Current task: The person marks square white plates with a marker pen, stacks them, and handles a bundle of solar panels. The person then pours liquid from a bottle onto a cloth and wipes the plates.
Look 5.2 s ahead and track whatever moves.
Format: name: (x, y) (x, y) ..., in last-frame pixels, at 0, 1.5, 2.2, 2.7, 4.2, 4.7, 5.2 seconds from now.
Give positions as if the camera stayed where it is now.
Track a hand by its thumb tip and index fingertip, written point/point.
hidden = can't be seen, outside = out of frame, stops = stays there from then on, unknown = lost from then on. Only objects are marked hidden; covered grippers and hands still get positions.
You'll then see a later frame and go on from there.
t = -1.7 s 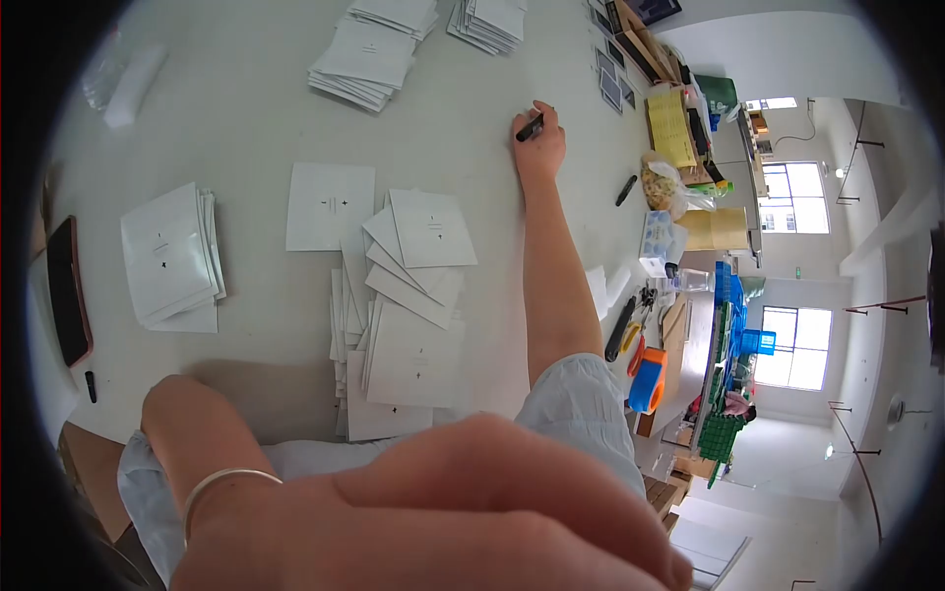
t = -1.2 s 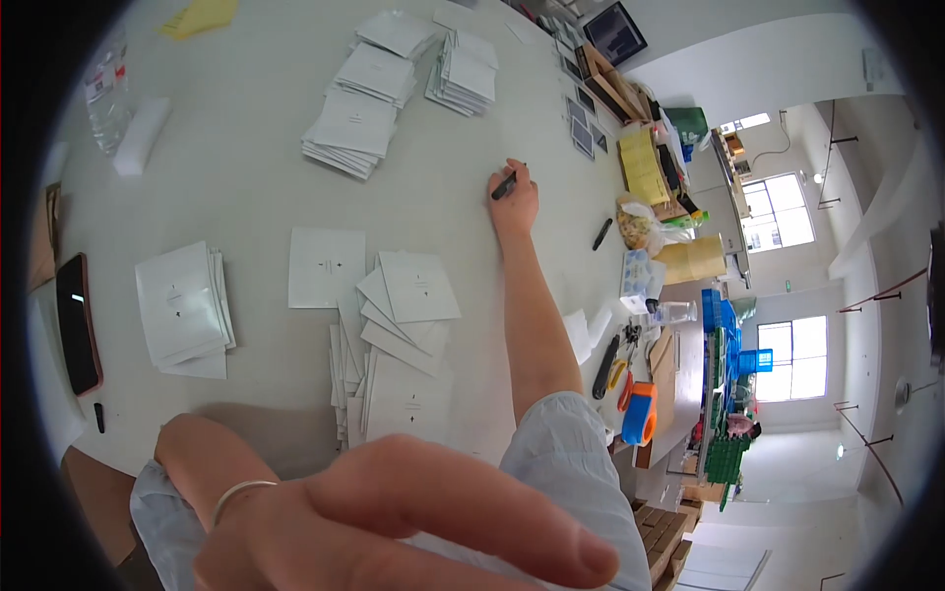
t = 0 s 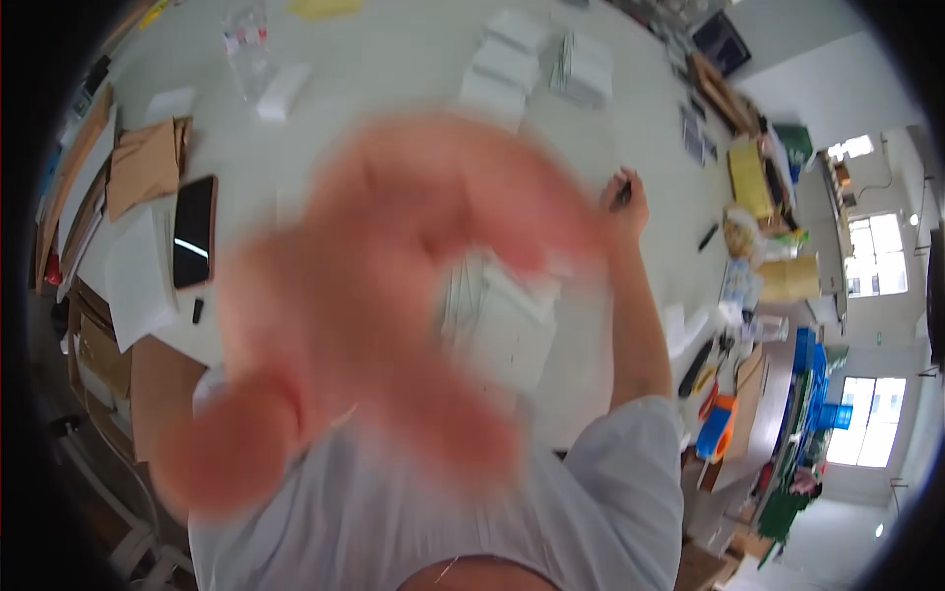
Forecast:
black marker pen: (620, 195) (610, 300) stops
bundle of small solar panels: hidden (551, 292) (554, 288) (553, 227) (541, 217) (539, 215) (533, 205)
square white plate: hidden (473, 231) (476, 196) hidden hidden hidden hidden
left hand: (150, 503)/(367, 563) (435, 252)/(452, 210) (442, 199)/(452, 174) (517, 178)/(525, 176) (519, 208)/(507, 159) (515, 212)/(492, 171) (507, 189)/(499, 174)
right hand: (612, 184)/(619, 172) (552, 301)/(535, 260) (559, 285)/(547, 256) (557, 239)/(564, 204) (517, 383)/(529, 299) (534, 350)/(535, 285) (525, 303)/(516, 250)

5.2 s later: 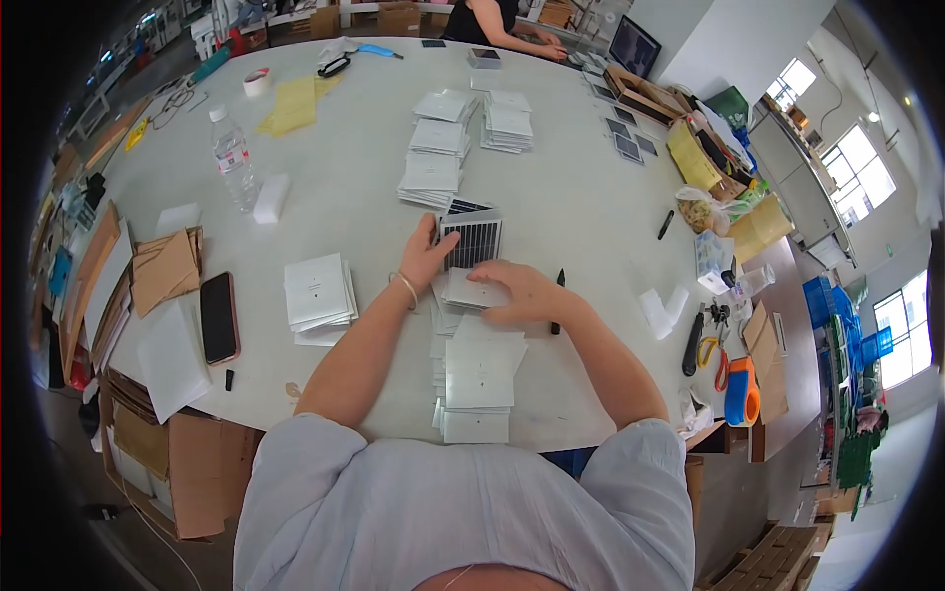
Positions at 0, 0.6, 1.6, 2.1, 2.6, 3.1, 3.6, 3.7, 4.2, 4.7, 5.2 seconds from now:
bundle of small solar panels: (470, 236) (480, 245) (470, 246) (471, 245) (469, 245) (470, 245) (468, 245) (470, 246) (469, 254) stops
left hand: (456, 235)/(448, 226) (475, 268)/(453, 221) (472, 256)/(452, 228) (472, 254)/(453, 230) (460, 241)/(453, 228) (459, 242)/(454, 231) (457, 239)/(454, 231) (455, 239)/(454, 232) (417, 228)/(443, 220) (427, 235)/(441, 220) (442, 250)/(441, 220)
right hand: (491, 317)/(474, 279) (485, 245)/(515, 206) (483, 401)/(475, 326) (501, 389)/(469, 331) (487, 352)/(460, 294) (497, 339)/(468, 298) (507, 338)/(475, 307) (507, 335)/(477, 307) (494, 267)/(505, 229) (473, 256)/(507, 214) (485, 250)/(492, 220)

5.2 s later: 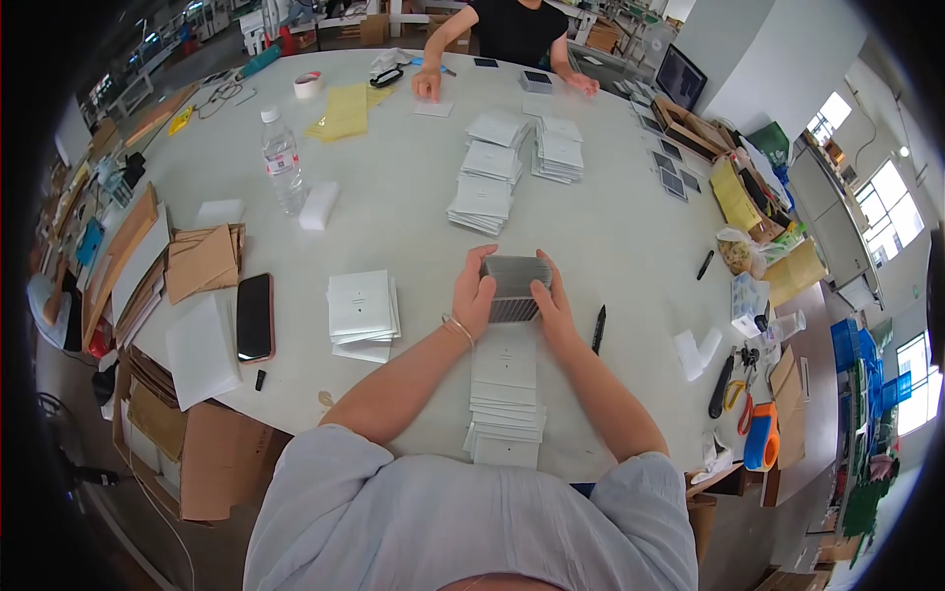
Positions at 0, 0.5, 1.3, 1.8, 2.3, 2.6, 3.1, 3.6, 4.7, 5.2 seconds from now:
black marker pen: (598, 329) (590, 338) (425, 203) (381, 219) stops
bundle of small solar panels: (514, 288) (515, 284) (511, 279) (519, 269) stops
left hand: (491, 279)/(492, 248) (499, 282)/(489, 242) (528, 293)/(501, 241) (519, 284)/(499, 237) (523, 294)/(492, 235) stops
right hand: (533, 282)/(542, 252) (605, 334)/(591, 316) (456, 201)/(460, 192) (383, 215)/(393, 230) (384, 222)/(394, 238) stops

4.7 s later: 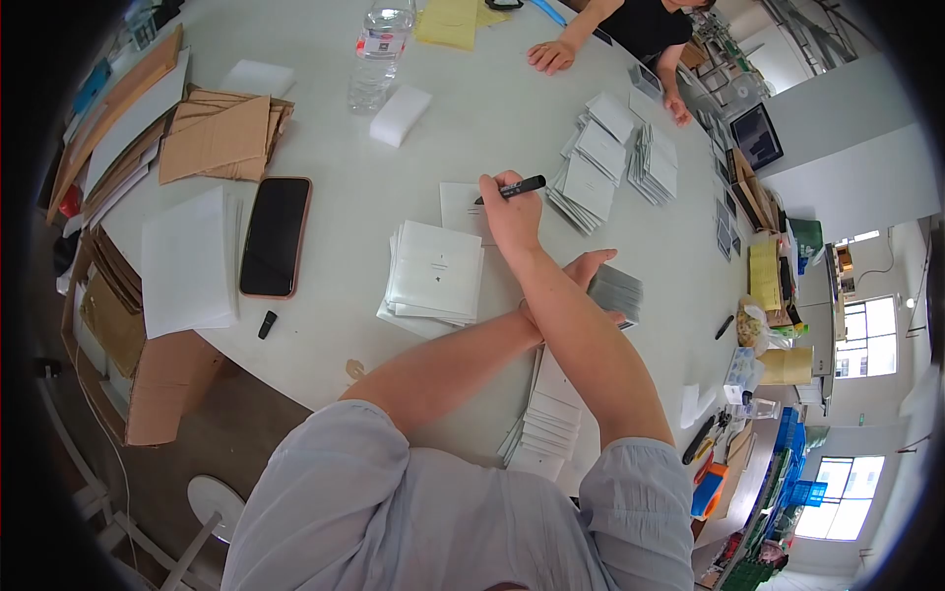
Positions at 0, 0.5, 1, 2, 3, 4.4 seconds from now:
black marker pen: (511, 189) (508, 190) (508, 191) (513, 210) (511, 210) (524, 204)
right hand: (486, 180)/(491, 193) (482, 180)/(488, 193) (480, 181)/(488, 194) (486, 197)/(488, 213) (484, 196)/(488, 209) (494, 185)/(499, 202)

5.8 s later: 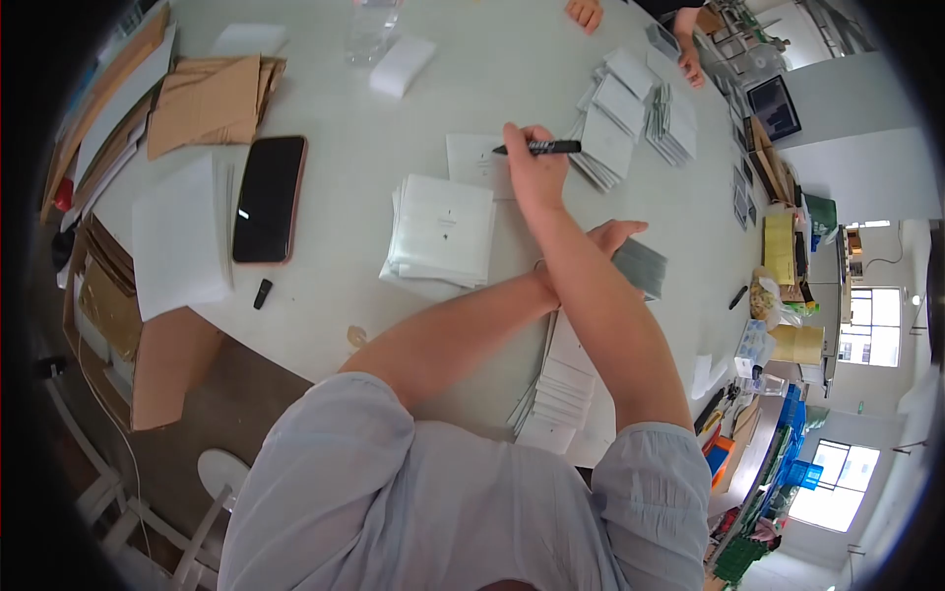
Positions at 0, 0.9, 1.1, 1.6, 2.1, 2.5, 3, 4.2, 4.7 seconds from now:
black marker pen: (537, 148) (523, 147) (524, 146) (525, 146) (524, 147) (525, 147) (527, 146) (699, 307) (656, 226)
bundle of small solar panels: (639, 266) (643, 266) (642, 267) (644, 266) (643, 268) (643, 268) (644, 267) (632, 270) (604, 322)
left hand: (634, 299)/(640, 224) (635, 299)/(637, 223) (635, 298)/(636, 223) (635, 298)/(638, 224) (636, 299)/(638, 223) (635, 300)/(638, 224) (636, 300)/(637, 224) (625, 305)/(644, 227) (581, 361)/(645, 308)
right hand: (507, 126)/(511, 144) (490, 134)/(497, 151) (490, 133)/(498, 151) (492, 132)/(500, 149) (492, 135)/(499, 151) (492, 135)/(499, 152) (493, 134)/(499, 151) (686, 296)/(704, 272) (635, 219)/(640, 195)

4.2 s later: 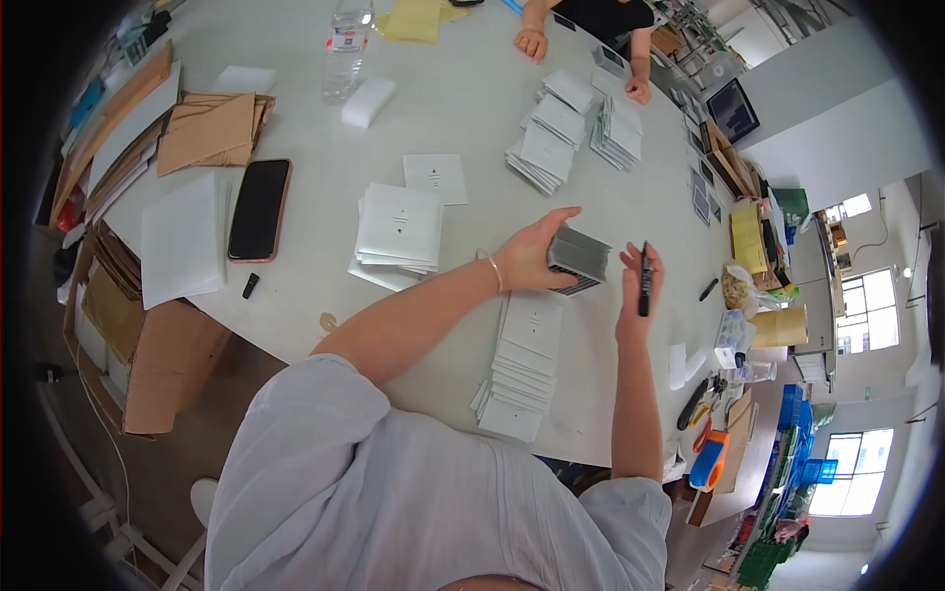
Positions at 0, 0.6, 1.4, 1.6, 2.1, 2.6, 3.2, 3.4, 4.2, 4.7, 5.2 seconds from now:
black marker pen: (645, 279) (583, 204) (464, 162) (455, 169) (462, 157) (510, 159) (690, 346) (708, 387) (665, 470) (672, 471) (730, 364)
bundle of small solar panels: (579, 259) (556, 307) (548, 308) (553, 283) stops
square white plate: (436, 179) (436, 179) (432, 179) (433, 177) (443, 162) (466, 146) stops
clear plastic bottle: (345, 47) (345, 47) (345, 47) (345, 47) (345, 47) (370, 52) (386, 73) (390, 63) (427, 92) (429, 95) (368, 4)
crumpled whitish cloth: hidden hidden hidden hidden hidden hidden (691, 456) (691, 456) (679, 442) (683, 439) (707, 315)
left hand: (570, 284)/(577, 212) (535, 342)/(586, 282) (508, 344)/(579, 304) (505, 347)/(569, 310) (365, 52)/(314, 24) (365, 78)/(363, 30) (362, 88)/(402, 46) (366, 78)/(405, 37) (406, 92)/(447, 81) (405, 94)/(448, 85) (379, 29)/outside
right hand: (630, 269)/(646, 247) (561, 200)/(564, 179) (448, 182)/(448, 144) (441, 190)/(443, 150) (456, 171)/(457, 137) (495, 165)/(508, 134) (686, 333)/(695, 322) (708, 375)/(717, 369) (671, 458)/(682, 456) (681, 458)/(692, 457) (723, 327)/(738, 317)

